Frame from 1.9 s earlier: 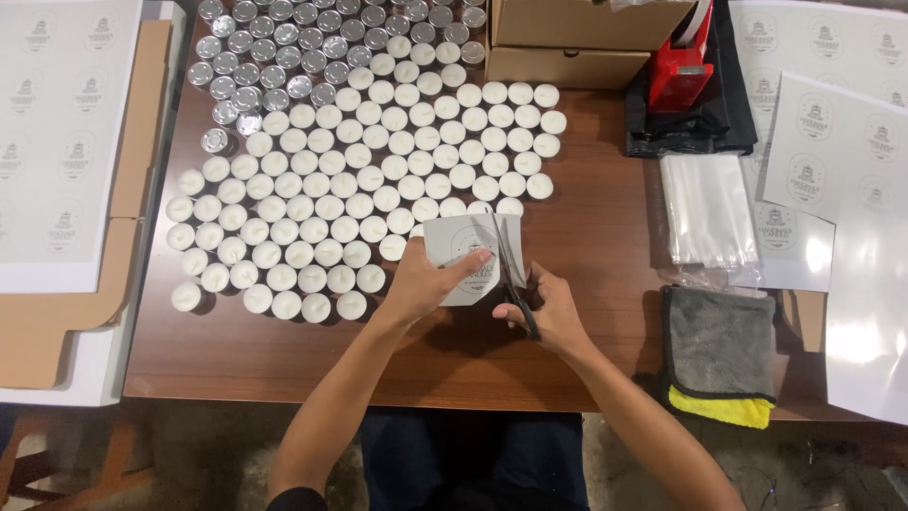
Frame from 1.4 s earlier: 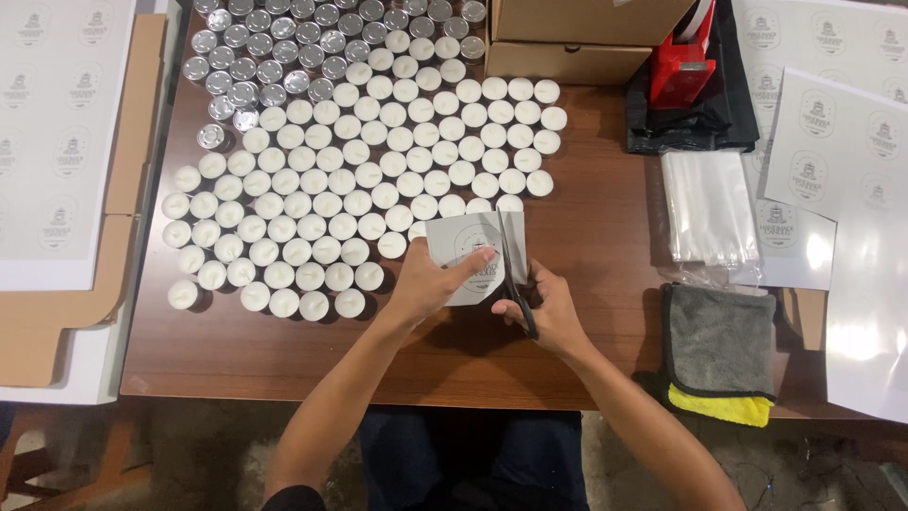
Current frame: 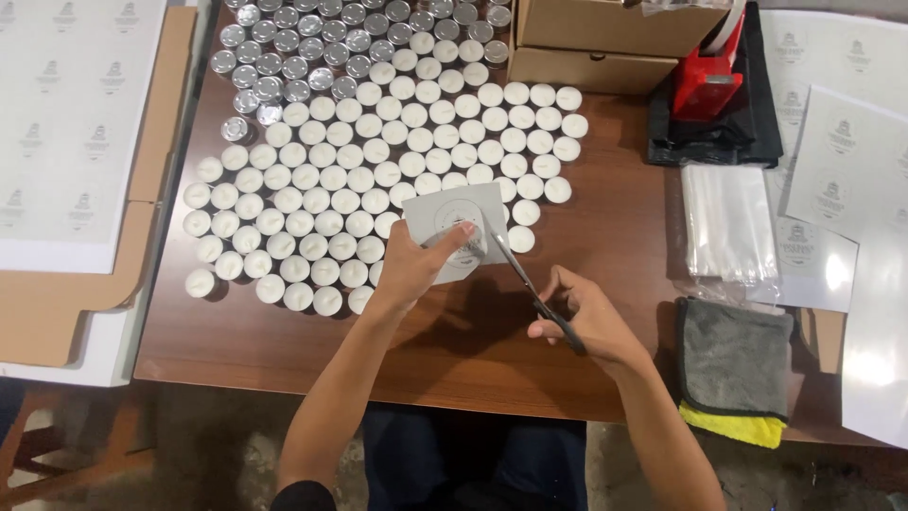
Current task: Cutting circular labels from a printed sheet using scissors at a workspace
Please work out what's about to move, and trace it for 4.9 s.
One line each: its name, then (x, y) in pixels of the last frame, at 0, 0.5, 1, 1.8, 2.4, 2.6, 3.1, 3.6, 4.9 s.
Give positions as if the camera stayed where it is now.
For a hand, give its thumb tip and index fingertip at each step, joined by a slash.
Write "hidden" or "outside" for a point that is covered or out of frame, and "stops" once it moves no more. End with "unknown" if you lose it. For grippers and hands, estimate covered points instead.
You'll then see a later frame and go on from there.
black-handled scissors: (533, 291) (537, 290) (537, 292) (536, 293) (551, 287) (544, 279) (530, 282) stops
small printed label piece: (455, 231) (475, 256) (482, 265) (482, 267) (500, 239) (506, 229) (486, 233) stops
left hand: (479, 229)/(464, 216) (499, 255)/(489, 240) (507, 267)/(493, 256) (502, 272)/(492, 258) (469, 240)/(482, 235) (505, 254)/(505, 228) (510, 240)/(501, 228) (509, 244)/(504, 232) (510, 249)/(507, 236)
right hand: (522, 331)/(541, 304) (525, 325)/(542, 301) (526, 327)/(544, 299) (522, 329)/(540, 300) (524, 308)/(546, 290) (517, 302)/(543, 289) (506, 308)/(531, 296) stops

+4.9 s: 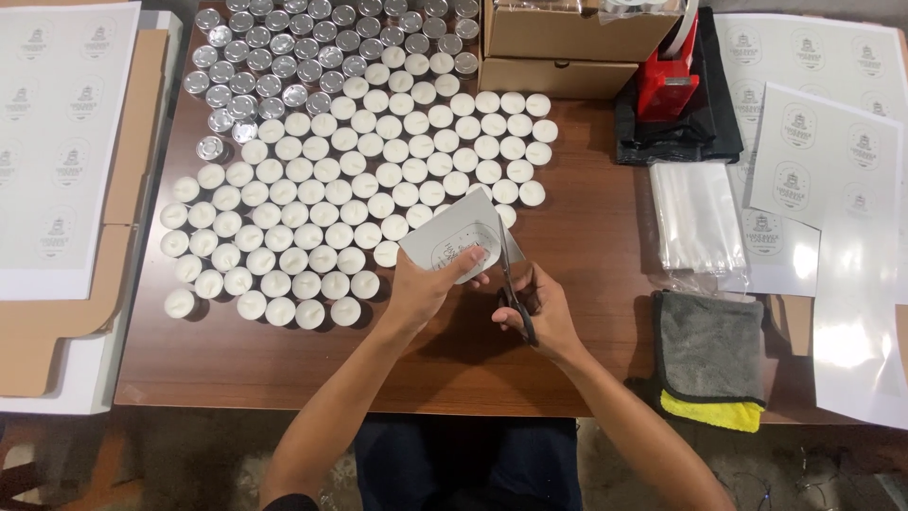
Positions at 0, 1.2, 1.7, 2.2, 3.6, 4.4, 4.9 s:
left hand: (485, 254)/(482, 241) (483, 260)/(482, 245) (481, 260)/(481, 247) (478, 265)/(477, 250) (488, 252)/(484, 250) (488, 254)/(484, 254) (487, 257)/(481, 259)

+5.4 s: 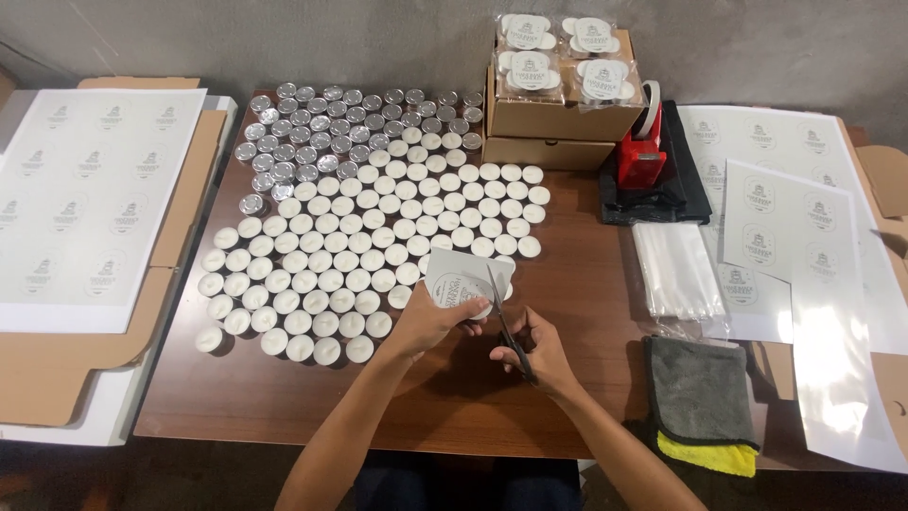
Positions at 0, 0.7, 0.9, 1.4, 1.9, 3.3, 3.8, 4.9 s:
small printed label piece: (467, 282) (464, 282) (467, 278) (467, 276) (466, 275) (468, 279) (467, 282) (478, 266)
left hand: (490, 302)/(482, 300) (485, 306)/(475, 301) (487, 296)/(478, 294) (490, 285)/(485, 292) (486, 285)/(481, 294) (484, 297)/(482, 301) (478, 306)/(477, 308) (488, 279)/(487, 285)

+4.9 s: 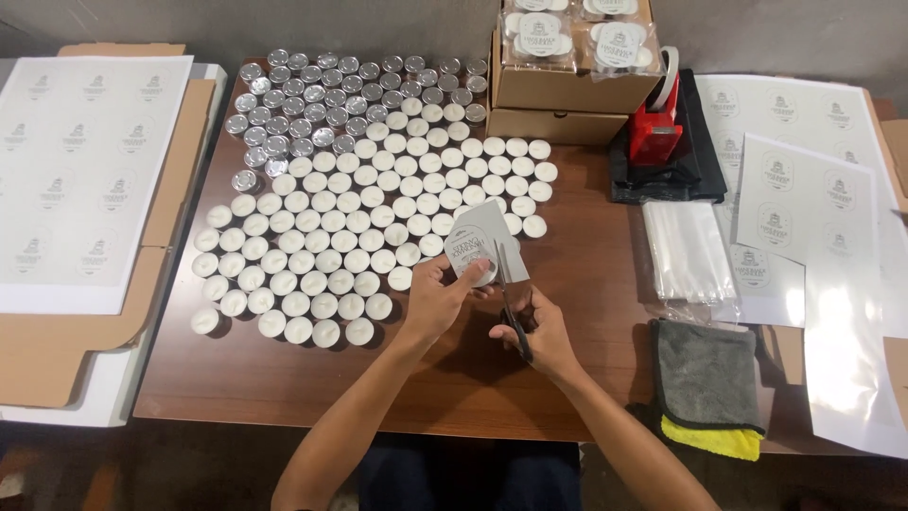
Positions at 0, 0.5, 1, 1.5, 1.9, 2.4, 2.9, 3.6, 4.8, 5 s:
small printed label piece: (480, 247) (479, 248) (478, 248) (478, 248) (478, 250) (478, 254) (481, 258) (484, 263) (484, 274) (482, 275)

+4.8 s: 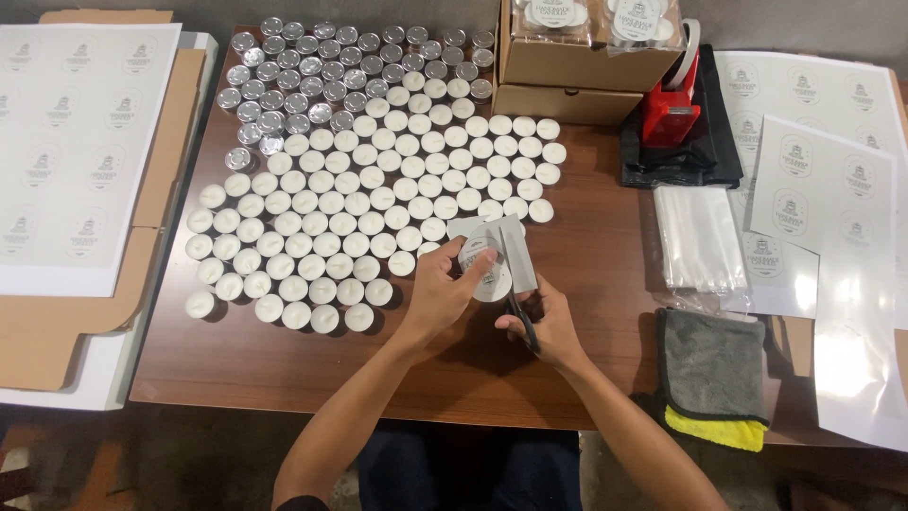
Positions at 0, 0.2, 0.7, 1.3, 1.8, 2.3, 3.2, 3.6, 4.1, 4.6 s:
small printed label piece: (488, 261) (487, 262) (488, 266) (484, 270) (483, 273) (456, 251) (476, 271) (482, 275) stops
left hand: (501, 249)/(497, 261) (500, 250)/(494, 262) (499, 256)/(494, 267) (495, 262)/(491, 266) (496, 266)/(494, 268) (462, 238)/(463, 243) (487, 263)/(487, 266) (497, 263)/(497, 267) stops
right hand: (489, 320)/(512, 302) (490, 318)/(513, 303) (489, 321)/(512, 302) (492, 333)/(513, 299) (495, 333)/(514, 298) (500, 342)/(523, 297) (506, 338)/(526, 318) (506, 340)/(525, 312) stops

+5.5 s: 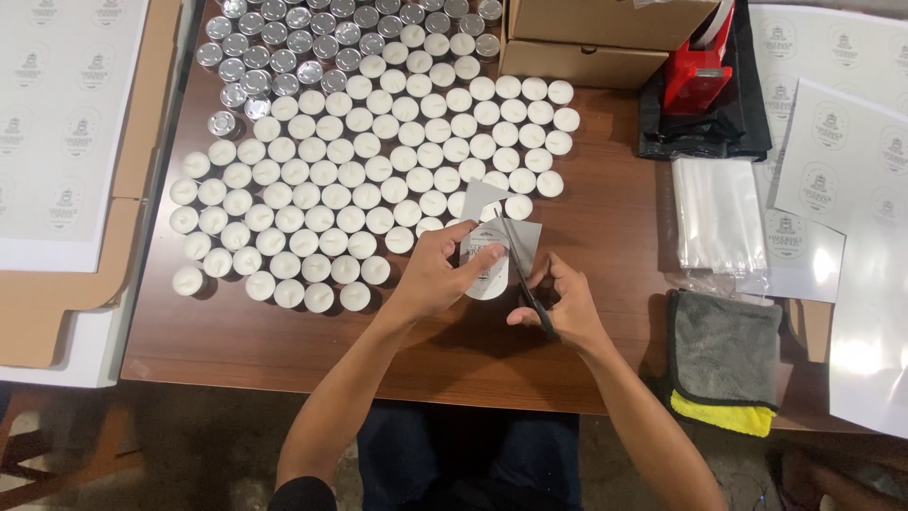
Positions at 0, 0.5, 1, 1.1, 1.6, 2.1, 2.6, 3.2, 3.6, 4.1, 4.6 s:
small printed label piece: (488, 258) (483, 264) (491, 247) (490, 248) (485, 255) (483, 260) (480, 263) (474, 270) (487, 243) (480, 237) (478, 239)
left hand: (502, 249)/(503, 245) (502, 254)/(499, 254) (506, 236)/(508, 247) (507, 235)/(508, 249) (506, 243)/(503, 256) (505, 252)/(501, 264) (502, 258)/(499, 266) (494, 269)/(492, 277) (496, 245)/(500, 246) (510, 240)/(503, 242) (509, 247)/(502, 245)

